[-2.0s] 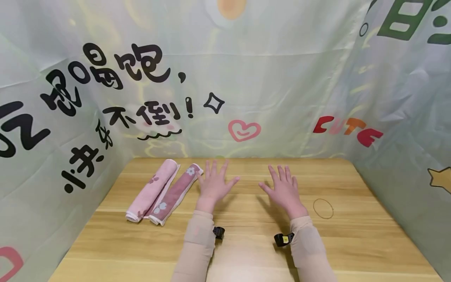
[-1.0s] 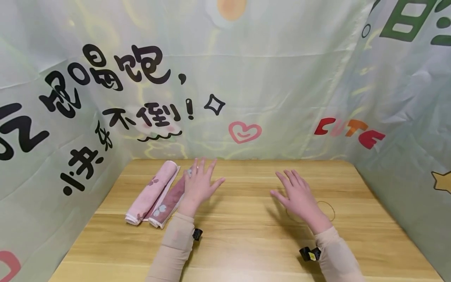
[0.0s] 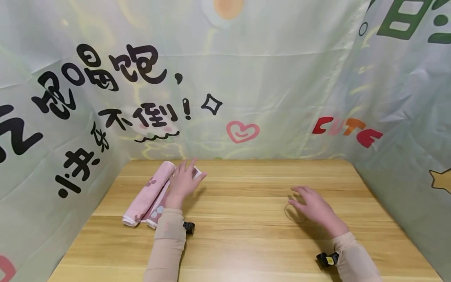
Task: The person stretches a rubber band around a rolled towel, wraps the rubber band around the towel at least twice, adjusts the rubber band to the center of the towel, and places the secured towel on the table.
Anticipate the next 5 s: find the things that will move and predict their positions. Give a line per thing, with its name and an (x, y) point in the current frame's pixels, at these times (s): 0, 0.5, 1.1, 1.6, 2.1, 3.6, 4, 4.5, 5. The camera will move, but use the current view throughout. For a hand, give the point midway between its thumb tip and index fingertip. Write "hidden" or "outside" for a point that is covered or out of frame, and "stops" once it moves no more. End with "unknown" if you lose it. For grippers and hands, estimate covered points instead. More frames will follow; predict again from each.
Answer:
dark pink rolled towel with white flowers: (171, 197) (171, 197) (171, 195) (172, 196) (172, 196) (183, 193) (191, 189) (200, 186) (207, 186)
thin tan rubber band: (295, 213) (295, 213) (295, 213) (295, 213) (295, 212) (296, 204) (297, 199) (298, 196) (298, 194)
left hand: (204, 165) (201, 167) (197, 173) (196, 174) (195, 175) (205, 176) (212, 172) (222, 170) (229, 171)
right hand: (295, 195) (300, 199) (304, 205) (305, 208) (305, 208) (307, 196) (308, 194) (309, 191) (309, 190)

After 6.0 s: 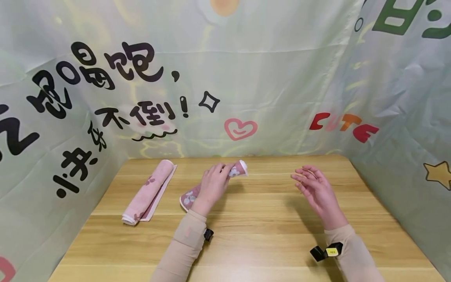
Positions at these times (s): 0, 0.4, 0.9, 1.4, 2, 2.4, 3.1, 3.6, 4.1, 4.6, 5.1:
dark pink rolled towel with white flowers: (212, 184) (213, 184) (215, 184) (216, 184) (218, 184) (225, 183) (226, 184) (226, 185) (226, 189) (213, 186) (215, 187)
thin tan rubber band: (302, 177) (296, 171) (283, 168) (271, 166) (257, 170) (260, 172) (252, 174) (248, 175) (238, 179) (227, 179) (232, 176)
left hand: (235, 170) (236, 170) (239, 171) (240, 171) (242, 172) (246, 176) (246, 175) (249, 175) (239, 169) (221, 160) (223, 161)
right hand: (308, 173) (302, 169) (290, 163) (271, 163) (255, 171) (252, 172) (250, 175) (251, 177) (242, 179) (236, 190) (252, 181)

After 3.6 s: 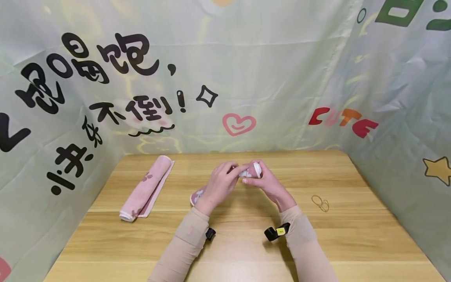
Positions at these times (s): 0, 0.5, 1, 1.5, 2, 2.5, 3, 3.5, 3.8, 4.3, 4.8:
dark pink rolled towel with white flowers: (224, 182) (225, 186) (211, 182) (214, 183) (215, 183) (215, 180) (215, 177) (215, 178) (215, 178) (220, 179) (222, 179)
thin tan rubber band: (247, 172) (237, 176) (225, 176) (230, 172) (230, 171) (227, 166) (235, 168) (239, 171) (236, 172) stops
left hand: (247, 171) (238, 166) (219, 157) (221, 157) (220, 157) (220, 157) (234, 165) (239, 171) (236, 170) stops
right hand: (250, 173) (241, 175) (235, 187) (251, 177) (259, 161) (246, 164) (250, 160) (240, 169) (239, 174) (243, 175) (248, 170)

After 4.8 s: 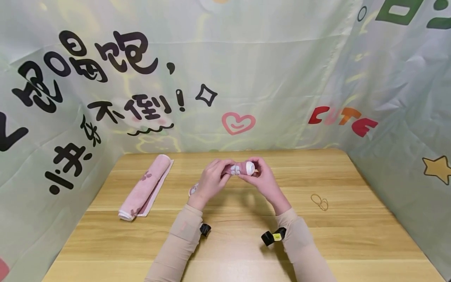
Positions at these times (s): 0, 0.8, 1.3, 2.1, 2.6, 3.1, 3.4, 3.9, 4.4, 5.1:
dark pink rolled towel with white flowers: (221, 178) (221, 176) (232, 180) (243, 202) (243, 204) (235, 212) (231, 212) (225, 207) (225, 200) (231, 193)
thin tan rubber band: (235, 169) (230, 161) (224, 157) (239, 169) (239, 172) (234, 178) (232, 177) (228, 178) (224, 178) (222, 172)
left hand: (236, 167) (230, 160) (223, 152) (239, 165) (241, 168) (240, 169) (239, 169) (234, 165) (222, 158) (219, 157)
right hand: (248, 169) (267, 160) (259, 162) (249, 168) (246, 171) (241, 179) (240, 181) (238, 187) (236, 191) (234, 178)

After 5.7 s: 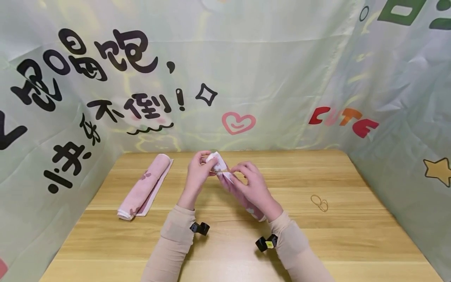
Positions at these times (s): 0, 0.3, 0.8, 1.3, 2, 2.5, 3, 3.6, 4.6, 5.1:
dark pink rolled towel with white flowers: (237, 189) (244, 189) (251, 189) (253, 189) (242, 183) (249, 184) (257, 181) (255, 181) (250, 181) (251, 182)
thin tan rubber band: (223, 172) (225, 175) (232, 176) (232, 179) (229, 180) (237, 181) (245, 179) (244, 178) (235, 177) (234, 178)
left hand: (219, 157) (224, 160) (229, 164) (229, 167) (217, 162) (226, 165) (240, 169) (235, 175) stops
right hand: (233, 176) (231, 179) (235, 178) (236, 184) (235, 187) (242, 184) (250, 183) (248, 182) (239, 181) (239, 184)

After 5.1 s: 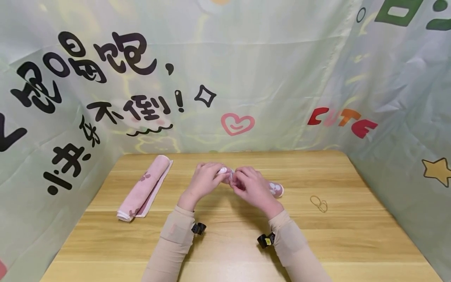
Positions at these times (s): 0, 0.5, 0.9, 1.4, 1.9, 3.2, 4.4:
dark pink rolled towel with white flowers: (249, 183) (244, 181) (241, 180) (240, 178) (238, 176) (236, 176) (241, 179)
left hand: (232, 174) (227, 171) (223, 170) (223, 169) (221, 165) (219, 166) (227, 174)
right hand: (238, 185) (239, 186) (242, 186) (243, 183) (235, 185) (239, 185) (242, 177)

